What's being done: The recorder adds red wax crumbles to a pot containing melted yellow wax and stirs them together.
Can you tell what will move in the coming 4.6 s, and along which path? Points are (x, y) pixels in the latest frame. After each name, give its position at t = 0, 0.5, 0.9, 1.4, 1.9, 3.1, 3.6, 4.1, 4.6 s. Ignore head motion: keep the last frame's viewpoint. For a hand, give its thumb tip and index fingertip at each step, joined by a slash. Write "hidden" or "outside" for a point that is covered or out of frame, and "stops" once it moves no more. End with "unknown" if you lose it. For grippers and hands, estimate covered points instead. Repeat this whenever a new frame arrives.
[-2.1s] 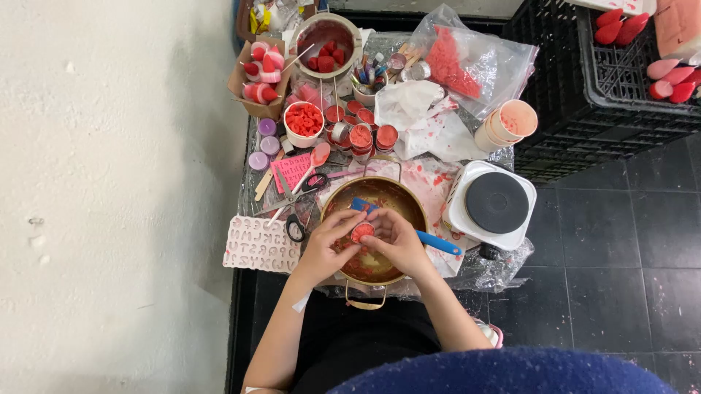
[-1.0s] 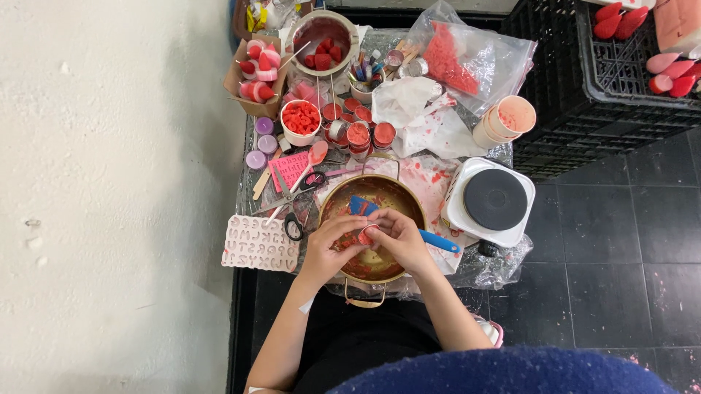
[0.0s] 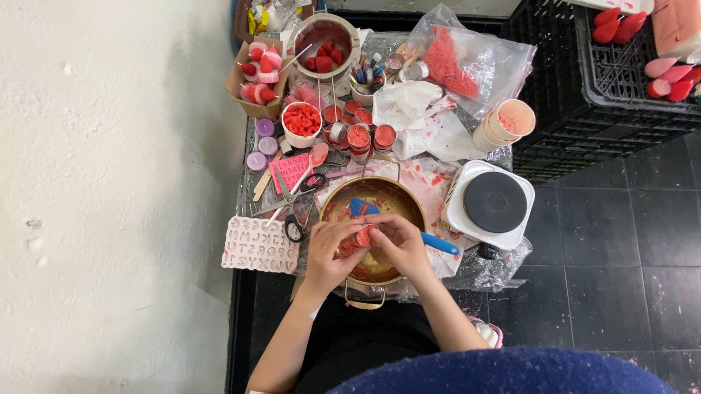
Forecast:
small metal tealight cup of red wax: (365, 235) (359, 228) (360, 225) (356, 224) (355, 222) (361, 230) stops
left hand: (366, 247)/(357, 228) (362, 241)/(349, 218) (360, 241)/(352, 213) (359, 239)/(349, 212) (359, 235)/(347, 222) (361, 247)/(353, 219) (347, 232)/(357, 214) (349, 234)/(357, 214) (352, 236)/(355, 213)
right hand: (374, 232)/(370, 221) (396, 224)/(386, 214) (383, 235)/(372, 208) (380, 242)/(380, 212) (377, 250)/(376, 214) (384, 258)/(378, 225) (387, 255)/(386, 226) (368, 261)/(366, 223) (395, 245)/(393, 219)

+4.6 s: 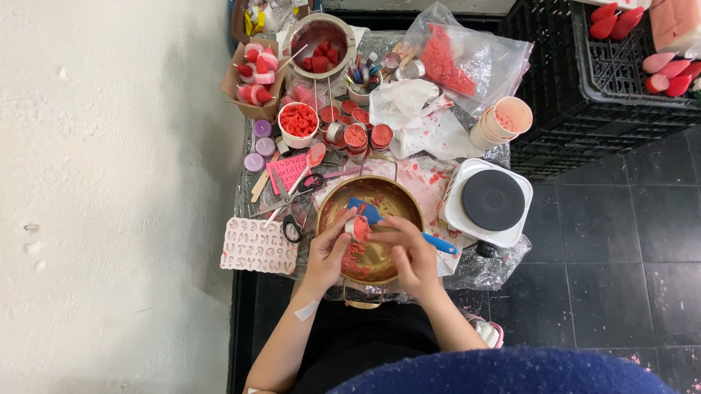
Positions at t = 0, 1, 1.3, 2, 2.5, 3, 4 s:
small metal tealight cup of red wax: (357, 228) (343, 226) (343, 231) (339, 227) (341, 229) (364, 236) (407, 153)
left hand: (350, 235)/(352, 212) (339, 236)/(339, 212) (348, 246)/(339, 221) (349, 237)/(330, 208) (351, 238)/(335, 214) (362, 254)/(354, 222) (337, 235)/(342, 233)
right hand: (393, 244)/(390, 218) (364, 245)/(357, 233) (371, 238)/(368, 231) (386, 236)/(365, 216) (384, 235)/(369, 218) (368, 251)/(368, 215) (408, 177)/(408, 172)

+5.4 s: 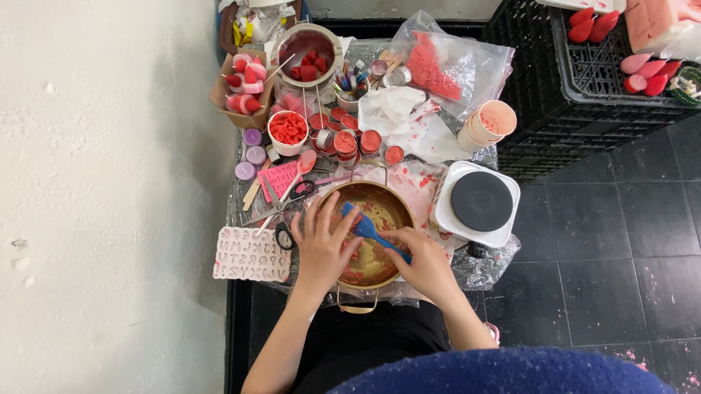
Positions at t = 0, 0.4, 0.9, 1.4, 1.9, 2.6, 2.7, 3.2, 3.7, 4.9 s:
blue silicone spatula: (389, 245) (389, 248) (388, 248) (391, 244) (391, 243) (392, 241) (390, 239) (388, 254) (393, 265) (387, 269)
left hand: (361, 240)/(356, 209) (362, 240)/(358, 214) (358, 241)/(351, 232) (345, 237)/(340, 232) (337, 238)/(345, 226) (353, 241)/(346, 238) (349, 239)/(346, 236) (349, 231)/(337, 214) (349, 230)/(344, 227) (354, 227)/(351, 225)
right hand: (386, 252)/(382, 234) (384, 254)/(380, 234) (382, 252)/(379, 234) (388, 248)/(384, 229) (392, 247)/(387, 226) (391, 245)/(387, 223) (394, 243)/(388, 221) (386, 247)/(379, 225) (392, 261)/(383, 242) (383, 270)/(376, 246)

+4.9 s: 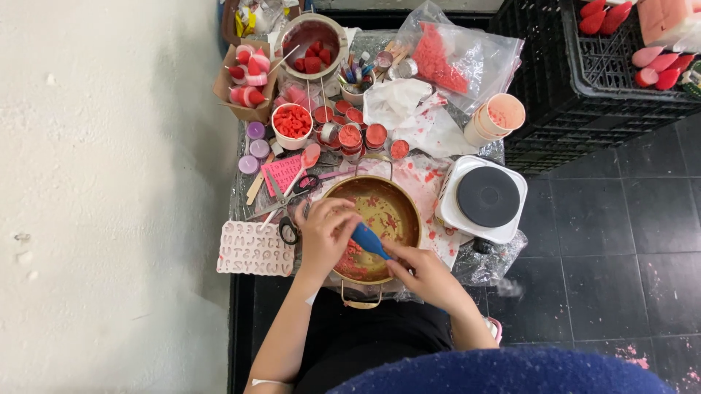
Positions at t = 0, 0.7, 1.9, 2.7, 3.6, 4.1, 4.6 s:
blue silicone spatula: (394, 264) (403, 245) (401, 225) stops
clear zip bag of red wax crumbles: (460, 59) (460, 59) (460, 59) (429, 72) (447, 71) (457, 56) (394, 104)
left hand: (360, 220)/(357, 219) (348, 237)/(338, 236) (400, 237)/(385, 199) (379, 103)/(378, 87) (401, 64)/(390, 64) (407, 89)/(398, 75) (338, 147)/(335, 127)
right hand: (389, 265)/(382, 240) (401, 251)/(394, 235) (390, 204)/(353, 199) (481, 100)/(480, 88) (497, 68)/(489, 74) (507, 35)/(499, 40) (449, 103)/(434, 96)

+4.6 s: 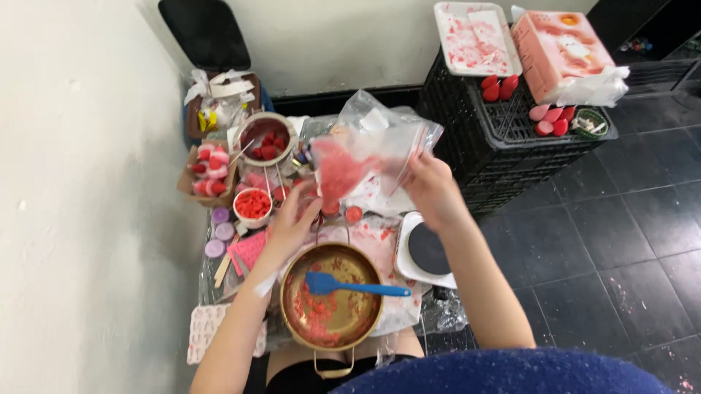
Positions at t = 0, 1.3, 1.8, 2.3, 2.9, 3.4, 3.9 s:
clear zip bag of red wax crumbles: (365, 164) (271, 283) (266, 290) (255, 289) (257, 281) (263, 277) (260, 284)
left hand: (318, 203)/(313, 183) (243, 292)/(229, 272) (234, 294)/(225, 280) (216, 293)/(214, 281) (219, 288)/(220, 275) (221, 287)/(226, 275) (217, 288)/(229, 277)
right hand: (414, 158)/(400, 152) (342, 272)/(347, 267) (333, 277)/(340, 271) (326, 276)/(331, 270) (332, 273)/(335, 269) (330, 261)/(331, 256) (328, 266)/(327, 263)

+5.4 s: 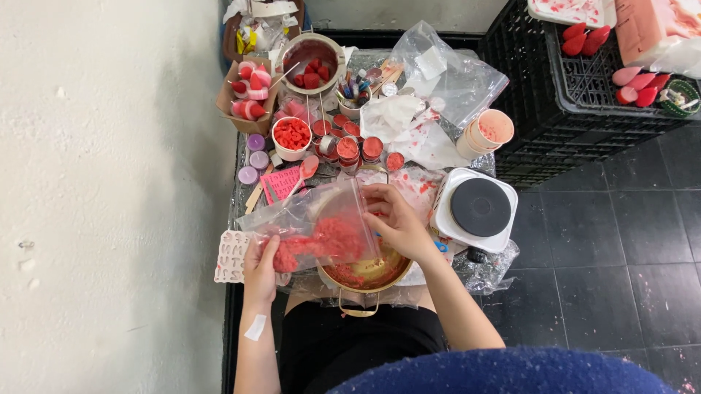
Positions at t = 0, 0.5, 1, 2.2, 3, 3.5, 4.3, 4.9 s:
clear zip bag of red wax crumbles: (311, 228) (299, 227) (315, 211) (320, 188) (326, 192) (339, 197) (358, 187) (358, 185)
left hand: (275, 239)/(277, 229) (265, 240)/(266, 229) (266, 234)/(251, 202) (267, 178)/(252, 168) (291, 185)/(272, 170) (318, 187)/(299, 164) (302, 206)/(311, 178) (318, 228)/(337, 193)
right hand: (368, 217)/(365, 191) (363, 220)/(368, 195) (375, 218)/(392, 205) (384, 213)/(382, 207) (391, 217)/(393, 206) (395, 222)/(400, 213) (401, 216)/(396, 210) (400, 217)/(394, 210)

